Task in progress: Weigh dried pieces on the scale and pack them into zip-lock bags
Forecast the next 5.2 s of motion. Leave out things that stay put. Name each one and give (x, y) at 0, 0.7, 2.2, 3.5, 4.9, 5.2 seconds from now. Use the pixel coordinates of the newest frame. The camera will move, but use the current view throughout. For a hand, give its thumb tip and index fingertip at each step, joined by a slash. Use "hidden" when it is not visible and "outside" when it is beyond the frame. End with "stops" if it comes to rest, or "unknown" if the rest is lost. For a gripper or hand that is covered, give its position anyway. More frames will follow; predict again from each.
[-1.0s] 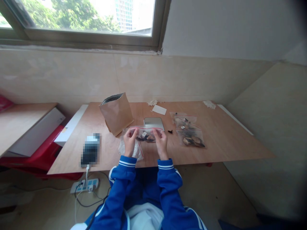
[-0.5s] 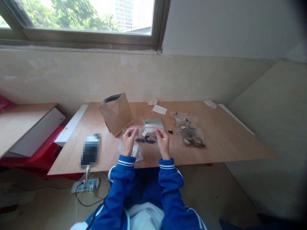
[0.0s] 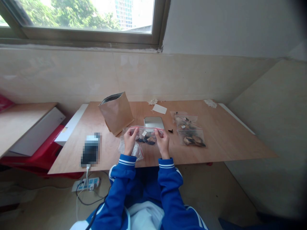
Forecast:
clear zip-lock bag of dried pieces: (146, 135) (142, 131) (141, 129) (140, 129) (194, 140) (197, 141)
left hand: (138, 128)/(138, 132) (139, 125)/(137, 127) (138, 123)/(138, 123) (128, 122)/(132, 126) (124, 120)/(128, 121) (106, 109)/(107, 104)
right hand: (156, 130)/(155, 131) (142, 124)/(141, 127) (144, 122)/(140, 125) (152, 125)/(151, 128) (193, 134)/(200, 130) (189, 134)/(192, 131)

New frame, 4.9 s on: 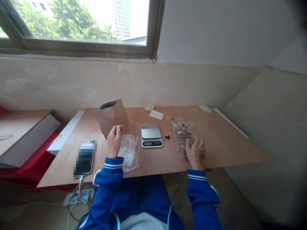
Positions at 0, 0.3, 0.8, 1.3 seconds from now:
left hand: (120, 127)/(124, 128) (102, 117)/(103, 112) (102, 103)/(103, 100) (106, 112)/(108, 112)
right hand: (189, 140)/(196, 136) (185, 140)/(188, 137) (182, 138)/(181, 134) (166, 135)/(162, 132)

